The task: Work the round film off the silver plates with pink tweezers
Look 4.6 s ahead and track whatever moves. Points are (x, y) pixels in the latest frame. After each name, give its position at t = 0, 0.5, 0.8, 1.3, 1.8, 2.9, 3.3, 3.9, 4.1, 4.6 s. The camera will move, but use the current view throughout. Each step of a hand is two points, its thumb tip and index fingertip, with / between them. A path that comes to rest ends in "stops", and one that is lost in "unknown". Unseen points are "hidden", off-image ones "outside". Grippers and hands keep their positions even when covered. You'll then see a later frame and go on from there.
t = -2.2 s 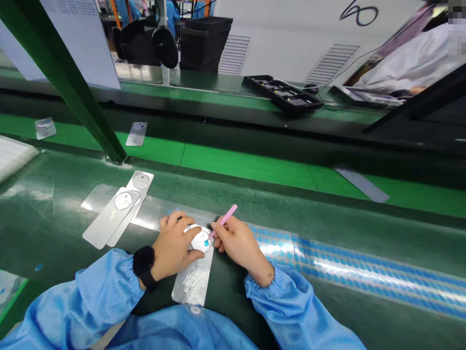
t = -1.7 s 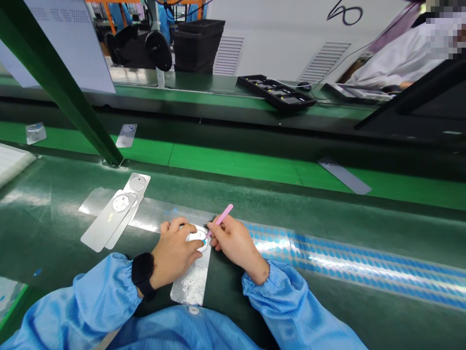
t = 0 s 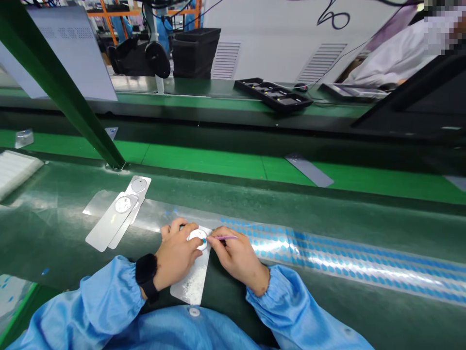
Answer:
pink tweezers: (222, 237) (228, 233) (213, 246) (205, 260) (209, 239) (209, 239) (208, 240) (210, 236) (212, 237) (231, 222)
left hand: (198, 250)/(201, 247) (196, 250)/(200, 243) (197, 249)/(199, 237) (199, 251)/(200, 239) (199, 252)/(200, 231) stops
right hand: (210, 236)/(210, 245) (213, 232)/(216, 240) (216, 244)/(207, 246) (215, 254)/(203, 244) (207, 243)/(201, 239) (208, 241)/(205, 246) (207, 242)/(203, 248) (208, 238)/(202, 241) (211, 238)/(202, 240) (227, 231)/(220, 232)

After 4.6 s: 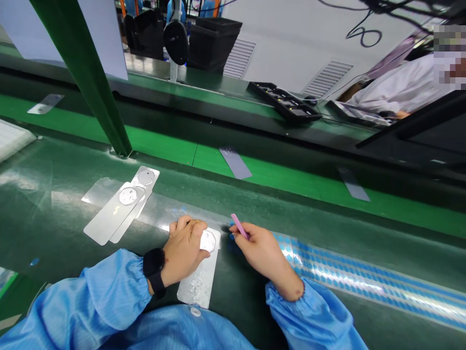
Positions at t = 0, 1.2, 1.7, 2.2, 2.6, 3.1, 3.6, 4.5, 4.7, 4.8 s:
pink tweezers: (240, 227) (258, 224) (255, 211) (261, 211) (235, 224) (233, 225) (232, 226) (238, 223) stops
round blue film: hidden hidden hidden (236, 224) (213, 242) (211, 242) (211, 241) hidden hidden hidden
left hand: (203, 253)/(206, 230) (199, 249)/(205, 231) (199, 251)/(205, 231) (201, 251)/(206, 232) (202, 253)/(206, 232) (202, 252)/(206, 232) (202, 251)/(208, 234) (203, 251)/(209, 245) stops
right hand: (236, 236)/(227, 235) (239, 224)/(242, 227) (237, 210)/(240, 216) (242, 208)/(245, 216) (217, 225)/(219, 234) (217, 225)/(219, 234) (216, 227)/(217, 233) (224, 221)/(223, 226) stops

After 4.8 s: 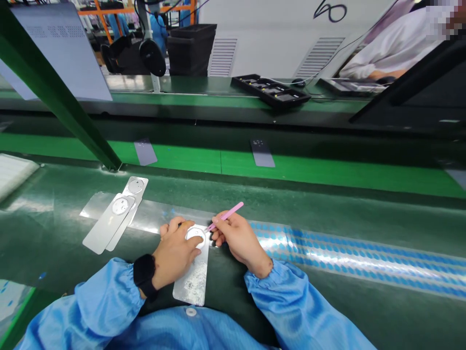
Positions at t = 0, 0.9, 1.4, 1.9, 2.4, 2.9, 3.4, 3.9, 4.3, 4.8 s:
pink tweezers: (225, 216) (235, 211) (234, 212) (242, 219) (241, 209) (240, 208) (216, 215) (243, 209) (278, 208) (276, 223)
silver plate: (191, 265) (123, 137) stops
silver plate: (145, 152) hidden hidden (180, 239) (180, 259) (190, 259) (189, 262) (178, 259) (193, 285) (203, 269)
round blue film: hidden hidden hidden hidden hidden (221, 227) (197, 236) (220, 228) (242, 226) (242, 243)
left hand: (195, 248)/(201, 241) (144, 140)/(138, 138) (136, 134)/(137, 128) (188, 254)/(192, 253) (194, 257)/(196, 229) (195, 248)/(197, 226) (198, 251)/(196, 225) (172, 234)/(183, 219) (214, 226)/(219, 223) (209, 251)/(212, 222)
right hand: (210, 217)/(213, 221) (226, 207)/(223, 219) (225, 206)/(223, 218) (225, 223)/(230, 227) (224, 212)/(228, 217) (222, 210)/(229, 218) (200, 218)/(206, 225) (225, 209)/(231, 218) (255, 209)/(257, 217) (254, 224)/(256, 231)

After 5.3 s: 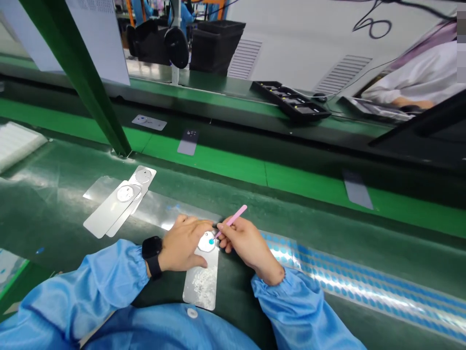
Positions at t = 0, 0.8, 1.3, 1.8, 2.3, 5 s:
pink tweezers: (231, 221) (231, 221) (230, 222) (233, 221) (235, 219) (250, 213)
silver plate: (202, 269) (202, 269) (200, 268) (200, 267) (197, 265) (160, 135)
left hand: (205, 269)/(214, 230) (206, 266)/(208, 237) (205, 266)/(207, 242) stops
right hand: (214, 224)/(218, 232) (215, 223)/(218, 231) (216, 226)/(218, 233) (216, 224)/(219, 230) (218, 221)/(222, 227) (245, 208)/(240, 217)

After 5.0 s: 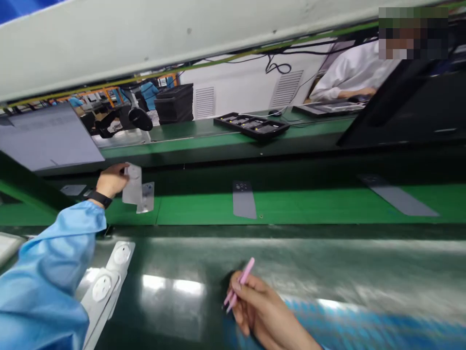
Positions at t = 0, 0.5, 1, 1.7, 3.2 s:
pink tweezers: (240, 284) (248, 296) (239, 294) (228, 299) (228, 296)
round blue film: hidden hidden (221, 328) (208, 335) (211, 329)
right hand: (229, 281)/(232, 291) (225, 301)/(236, 302) (221, 300)/(227, 308) (208, 303)/(216, 316) (212, 305)/(215, 311)

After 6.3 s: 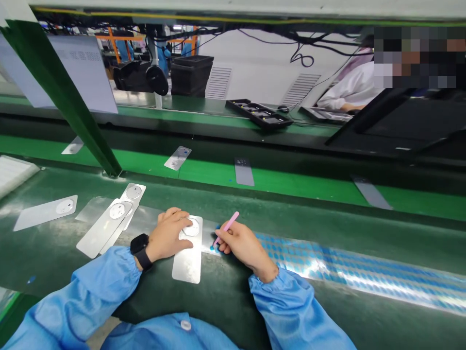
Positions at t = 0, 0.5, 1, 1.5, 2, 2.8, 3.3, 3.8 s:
pink tweezers: (226, 228) (215, 216) (213, 216) (213, 215) (212, 216) (217, 212) (221, 210) (227, 208)
silver plate: (188, 250) (191, 261) (190, 263) (190, 262) (189, 261) (189, 261) (189, 260) (170, 155)
round blue film: (212, 248) (199, 237) (199, 236) (199, 236) (199, 236) (198, 236) (197, 236) hidden
left hand: (188, 246)/(192, 227) (194, 261)/(196, 236) (193, 261)/(195, 239) (194, 259)/(194, 241) (194, 259)/(195, 240) (193, 255)/(198, 241) (190, 246)/(195, 232) (177, 141)/(177, 140)
right hand: (214, 230)/(218, 236) (204, 219)/(207, 226) (203, 219)/(204, 227) (202, 219)/(204, 226) (202, 220)/(204, 227) (205, 215)/(208, 222) (210, 206)/(214, 216) (218, 198)/(221, 213)

